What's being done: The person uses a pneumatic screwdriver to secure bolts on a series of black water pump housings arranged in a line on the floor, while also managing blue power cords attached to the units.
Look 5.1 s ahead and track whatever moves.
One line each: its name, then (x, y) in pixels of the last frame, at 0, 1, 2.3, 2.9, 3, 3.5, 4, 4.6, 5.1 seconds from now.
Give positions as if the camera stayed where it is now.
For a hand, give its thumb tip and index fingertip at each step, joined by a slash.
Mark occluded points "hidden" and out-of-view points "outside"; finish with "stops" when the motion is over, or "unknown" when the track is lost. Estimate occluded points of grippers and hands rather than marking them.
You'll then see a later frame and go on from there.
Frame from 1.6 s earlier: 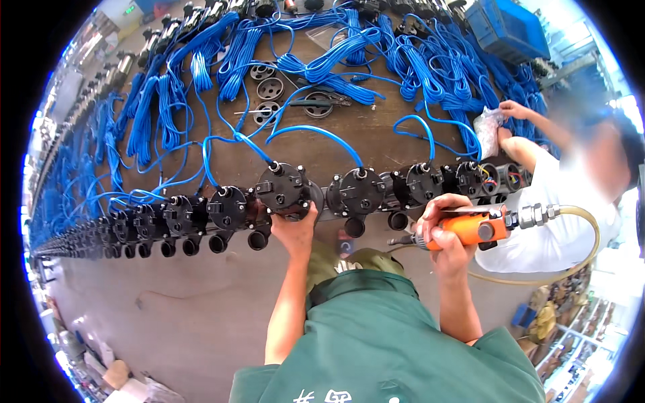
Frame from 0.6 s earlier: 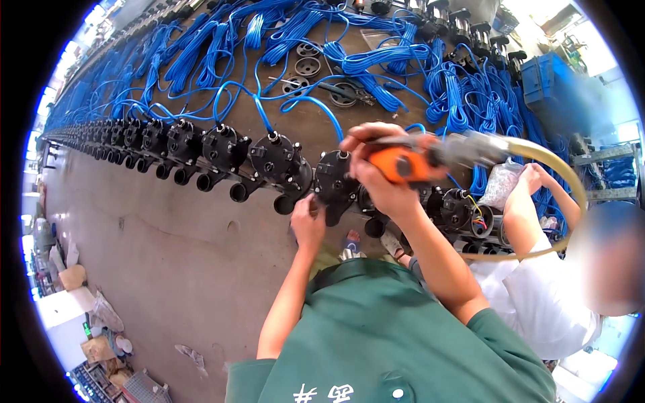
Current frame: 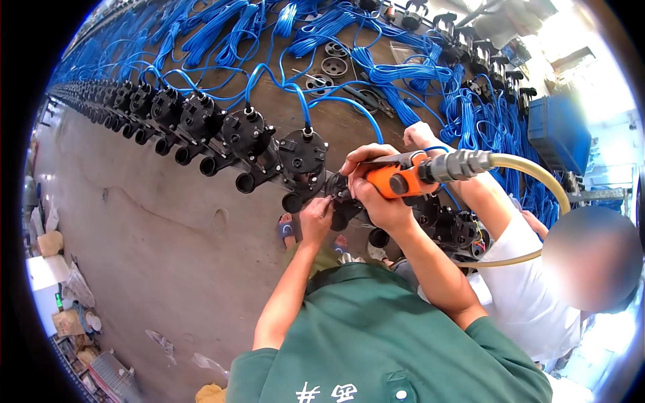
orange pneumatic screwdriver: (403, 177) (479, 212) (445, 177) (455, 167) (455, 170) (445, 163) (438, 168) (435, 166) (382, 153)
black water pump with blue cord: (344, 196) (409, 139) (378, 145) (376, 149) (376, 146) (367, 143) (369, 142) (364, 181) (354, 189)
left hand: (332, 203)/(331, 198) (353, 158)/(362, 161) (350, 173)/(362, 178) (362, 188)/(365, 193) (362, 187)/(366, 193) (364, 188)/(367, 192) (351, 179)/(357, 184) (333, 179)/(339, 181) (332, 176)/(334, 177)
right hand: (357, 181)/(353, 157) (444, 192)/(457, 177) (417, 160)/(433, 153) (425, 158)/(445, 149) (430, 160)/(452, 151) (422, 160)/(443, 148) (413, 160)/(430, 150) (409, 156)/(434, 143) (360, 141)/(371, 126)

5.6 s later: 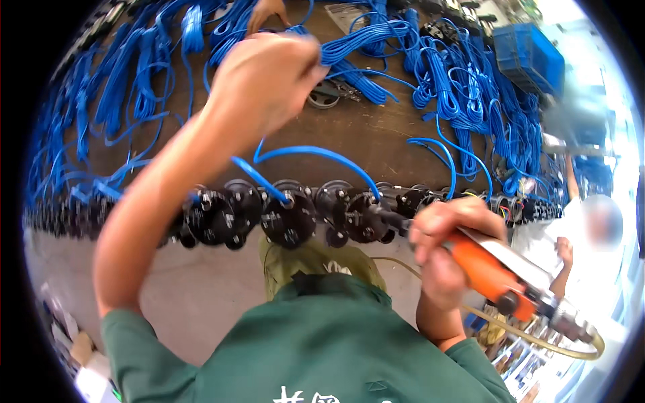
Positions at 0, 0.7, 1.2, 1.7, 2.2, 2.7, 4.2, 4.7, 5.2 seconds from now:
orange pneumatic screwdriver: (489, 272) (460, 263) (445, 263) (476, 245) (413, 181) (425, 167) (433, 193) (418, 191) (405, 262)
black water pump with blue cord: (363, 217) (361, 190) (360, 186) (351, 196) (330, 202) (338, 195) (345, 204) (336, 213) (336, 213)
left hand: (305, 89)/(300, 87) (361, 214)/(364, 211) (358, 212)/(362, 211) (354, 229)/(337, 224) (361, 215)/(328, 205) (361, 216)/(313, 195) (352, 225)/(315, 196) (352, 217)/(312, 192) (363, 221)/(343, 198)
right hand: (431, 248)/(452, 205) (433, 260)/(435, 226) (411, 262)/(412, 232) (427, 245)/(426, 208) (392, 196)/(395, 179) (393, 181)/(399, 155) (396, 194)/(401, 163) (404, 193)/(410, 167) (361, 262)/(352, 249)

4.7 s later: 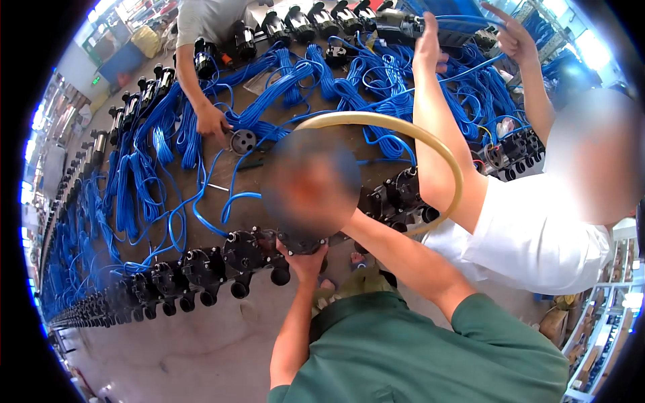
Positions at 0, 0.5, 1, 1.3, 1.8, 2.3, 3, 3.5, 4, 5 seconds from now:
orange pneumatic screwdriver: (305, 188) (308, 246) (268, 195) (275, 194) (275, 190) (330, 216) (389, 222) (387, 219) (372, 219) (471, 198)
left hand: (325, 240)/(282, 231) (330, 239)/(304, 225) (334, 236)/(290, 224) (331, 236)/(289, 227) (330, 238)/(287, 226) (326, 245)/(289, 239) (350, 237)/(346, 233) (344, 242)/(344, 235) (349, 237)/(342, 230) (323, 199)/(330, 195)
right hand: (294, 195)/(284, 175) (282, 259)/(267, 249) (253, 213)/(243, 198) (253, 211)/(240, 193) (255, 208)/(246, 193) (286, 225)/(277, 198) (350, 228)/(339, 193) (356, 229)/(344, 215) (350, 235)/(332, 219) (429, 199)/(440, 177)

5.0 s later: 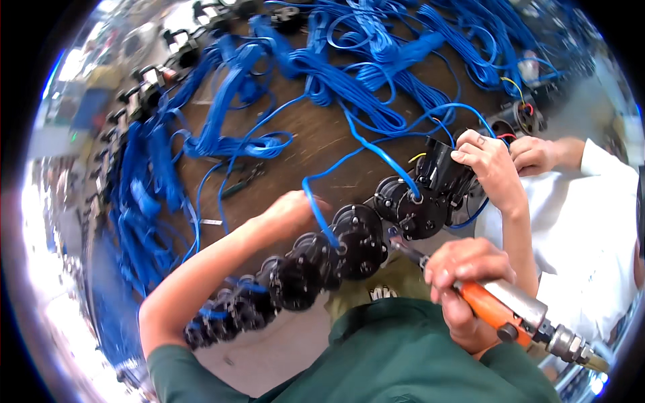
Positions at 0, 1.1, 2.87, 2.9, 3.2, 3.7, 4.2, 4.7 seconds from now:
orange pneumatic screwdriver: (499, 310) (409, 246) (338, 231) (337, 236) outside (351, 271) (344, 256) (343, 249)
black water pump with blue cord: (358, 243) (360, 240) hidden hidden (288, 345) (287, 320) (299, 317) (297, 320)
left hand: (320, 221)/(328, 210) (338, 220)/(346, 213) (243, 232)/(240, 228) (246, 263)/(245, 260) (392, 279)/(333, 255) (387, 240)/(334, 218) stops
right hand: (441, 290)/(460, 270) (366, 230)/(374, 201) (294, 254)/(283, 234) (298, 255)/(286, 236) (317, 355)/(290, 309) (313, 273)/(287, 222) (312, 267)/(281, 238) (312, 260)/(280, 234)

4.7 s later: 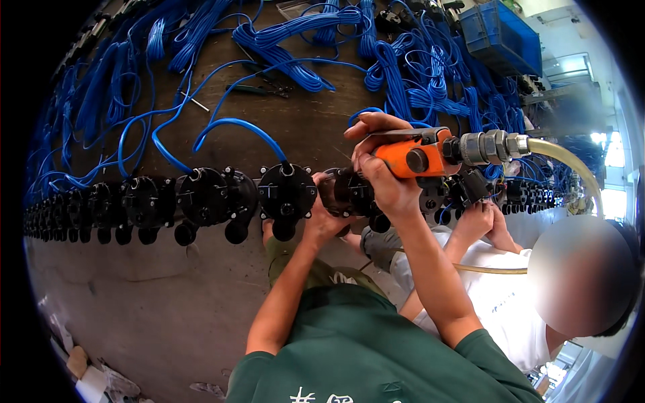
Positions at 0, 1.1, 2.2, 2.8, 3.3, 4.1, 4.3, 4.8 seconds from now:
orange pneumatic screwdriver: (413, 156) (408, 154) (395, 144) (401, 146) (412, 149) (395, 120) (468, 191) (477, 225)
black water pump with blue cord: (351, 192) (349, 193) (348, 194) (348, 193) (351, 191) (351, 187) (351, 187) (362, 183)
left hand: (361, 215)/(328, 173) (359, 217)/(328, 170) (358, 218)/(326, 172) (356, 216)/(326, 173) (356, 214)/(326, 172) (359, 219)/(347, 211) (356, 206)/(365, 204) (360, 205)/(357, 201)
right hand: (363, 158)/(362, 116) (357, 156)/(357, 123) (349, 153)/(347, 119) (356, 155)/(351, 124) (362, 152)/(364, 126) (352, 136)/(352, 111) (405, 178)/(415, 131) (448, 215)/(458, 177)

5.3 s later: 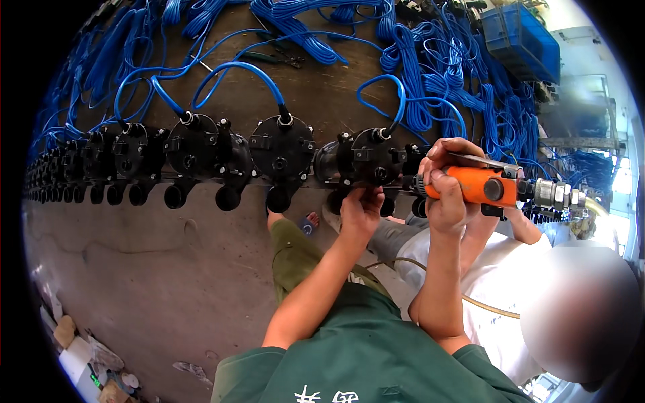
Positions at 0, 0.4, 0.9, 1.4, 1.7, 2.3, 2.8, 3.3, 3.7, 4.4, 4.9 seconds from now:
orange pneumatic screwdriver: (476, 184) (461, 186) (490, 146) (447, 137) (463, 122) (416, 126) (412, 100) (409, 106) (449, 125) (446, 186) (445, 136)
black water pump with blue cord: (368, 158) (366, 162) (347, 164) (350, 174) (371, 170) (363, 167) (367, 161) (360, 161) (365, 161) (352, 160) (346, 165)
left hand: (361, 184)/(363, 179) (357, 186)/(361, 182) (353, 207)/(321, 170) (353, 184)/(338, 147) (364, 190)/(345, 142) (370, 190)/(346, 145) (369, 190)/(346, 144) (367, 188)/(341, 141) (365, 187)/(338, 142) (355, 187)/(332, 145) (352, 195)/(334, 151)
right hand: (439, 172)/(448, 138) (420, 176)/(428, 145) (451, 128)/(461, 105) (409, 127)/(418, 108) (422, 115)/(433, 90) (364, 119)/(373, 91) (365, 104)/(372, 77) (358, 108)/(366, 84) (394, 110)/(405, 72) (409, 172)/(422, 146) (413, 126)/(420, 104)

